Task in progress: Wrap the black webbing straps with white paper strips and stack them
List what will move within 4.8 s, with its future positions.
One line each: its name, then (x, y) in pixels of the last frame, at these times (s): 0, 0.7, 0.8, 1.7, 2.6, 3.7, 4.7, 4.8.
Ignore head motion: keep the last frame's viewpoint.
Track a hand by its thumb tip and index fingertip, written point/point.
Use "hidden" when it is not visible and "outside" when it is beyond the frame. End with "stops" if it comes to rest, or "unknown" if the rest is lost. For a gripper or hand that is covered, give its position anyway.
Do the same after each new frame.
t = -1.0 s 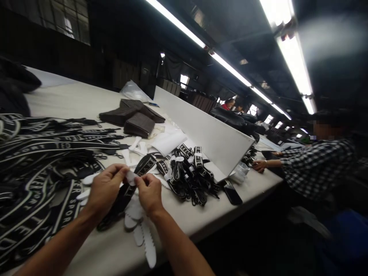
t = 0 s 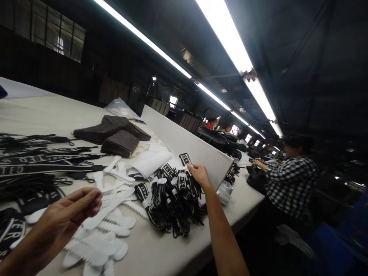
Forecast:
black lettered webbing strap: (189, 175) (160, 181) (161, 183) (161, 183) hidden hidden hidden hidden
white paper strip: (187, 169) hidden hidden (152, 196) hidden hidden hidden hidden
black lettered webbing strap: hidden hidden hidden outside (191, 204) (234, 153) (221, 174) (219, 180)
left hand: (99, 193)/(98, 195) (77, 195)/(74, 200) outside/(2, 198) outside (190, 200)/(187, 185) (244, 147)/(234, 141) (236, 132)/(239, 131) (233, 132)/(236, 131)
right hand: (188, 166)/(190, 171) (156, 173)/(158, 164) (122, 182)/(120, 175) (46, 184)/(20, 165) (210, 174)/(203, 171) (230, 179)/(212, 177) (221, 191)/(208, 189) (221, 191)/(207, 190)

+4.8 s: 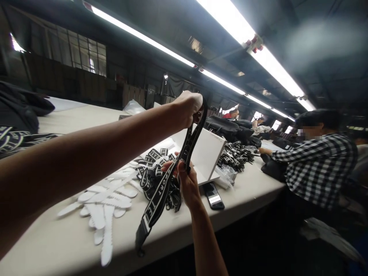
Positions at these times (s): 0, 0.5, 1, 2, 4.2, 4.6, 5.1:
black lettered webbing strap: (184, 153) (183, 157) (184, 166) (140, 178) (49, 148) (50, 151) (58, 153)
white paper strip: hidden hidden hidden hidden hidden (103, 183) (110, 169)
left hand: (201, 106)/(206, 105) (193, 97)/(198, 97) (163, 181)/(165, 170) (136, 176)/(150, 165) (50, 148)/(48, 146) (53, 150)/(51, 148) (61, 153)/(63, 149)
right hand: (181, 162)/(173, 163) (165, 168)/(168, 161) (208, 154)/(208, 145) (163, 151)/(161, 142) (51, 204)/(59, 205) (99, 189)/(107, 188) (111, 163)/(111, 165)

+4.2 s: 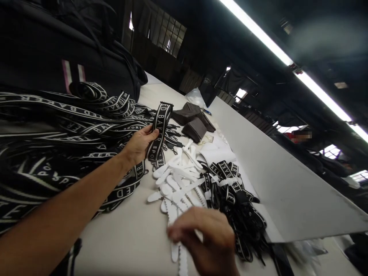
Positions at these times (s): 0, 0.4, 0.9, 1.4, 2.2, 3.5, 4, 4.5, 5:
black lettered webbing strap: (160, 132) (160, 135) (164, 139) (177, 149) (187, 161) (189, 176) (182, 169) (179, 182) (181, 188)
white paper strip: hidden (178, 178) (192, 170) (198, 168) (211, 168) (207, 177) (195, 172) (187, 170) (188, 171)
left hand: (161, 132)/(160, 130) (162, 135)/(162, 132) (167, 140)/(167, 136) (183, 151)/(181, 145) (192, 162)/(190, 155) (198, 174)/(195, 172) (190, 167)/(189, 163) (185, 181)/(192, 178) (188, 185)/(188, 179)
right hand: (180, 228)/(183, 229) (175, 184)/(180, 185) (196, 166)/(191, 164) (205, 165)/(204, 160) (212, 168)/(210, 171) (199, 172)/(203, 170) (192, 174)/(190, 174) (189, 174)/(188, 176) (188, 174)/(190, 174)

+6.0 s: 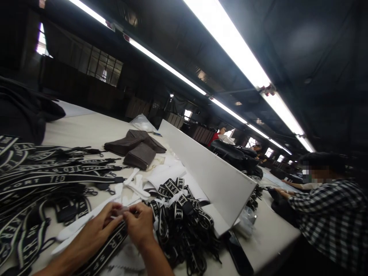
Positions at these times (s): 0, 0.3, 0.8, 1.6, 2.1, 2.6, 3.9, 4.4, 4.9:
black lettered webbing strap: (114, 239) (101, 248) (103, 247) (104, 238) (93, 234) (175, 193) (176, 242) (176, 242) hidden
white paper strip: (124, 210) (118, 214) (121, 216) (115, 214) (105, 212) (172, 182) (173, 234) (173, 234) hidden
left hand: (124, 216)/(123, 213) (116, 213)/(116, 219) (121, 212)/(119, 220) (118, 210)/(116, 216) (114, 199)/(108, 207) (108, 191)/(105, 196) unknown
right hand: (125, 215)/(123, 214) (119, 215)/(118, 218) (126, 213)/(123, 216) (122, 207)/(119, 222) (115, 211)/(116, 228) (176, 179)/(172, 179) outside unknown

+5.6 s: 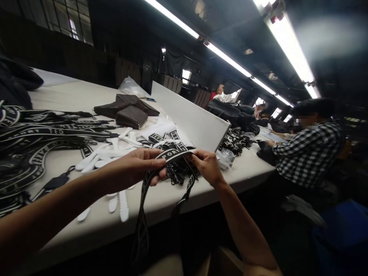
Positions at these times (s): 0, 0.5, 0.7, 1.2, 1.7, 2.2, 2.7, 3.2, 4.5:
black lettered webbing strap: (174, 154) (196, 179) (198, 167) (188, 174) (171, 163) (154, 148) (151, 154) (183, 164) (86, 123)
left hand: (168, 166)/(171, 164) (191, 179)/(190, 188) (200, 170)/(204, 174) (198, 151)/(199, 147) (180, 123)/(180, 126) (156, 105)/(158, 103) (163, 126)/(168, 114) unknown
right hand: (187, 155)/(191, 163) (200, 170)/(210, 177) (210, 167)/(205, 177) (191, 179)/(176, 178) (182, 175)/(157, 189) (152, 181)/(152, 177) (143, 184)/(139, 185) (201, 143)/(203, 135) (137, 152)/(138, 152)

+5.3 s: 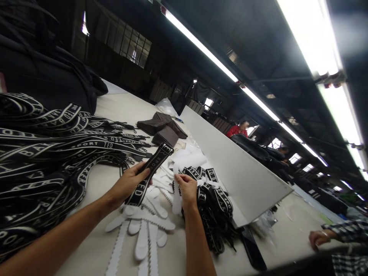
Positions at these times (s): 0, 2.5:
black lettered webbing strap: (149, 172) (154, 184)
white paper strip: (177, 190) (157, 191)
left hand: (155, 169)/(154, 170) (157, 186)/(155, 182)
right hand: (174, 175)/(174, 177) (159, 189)/(160, 185)

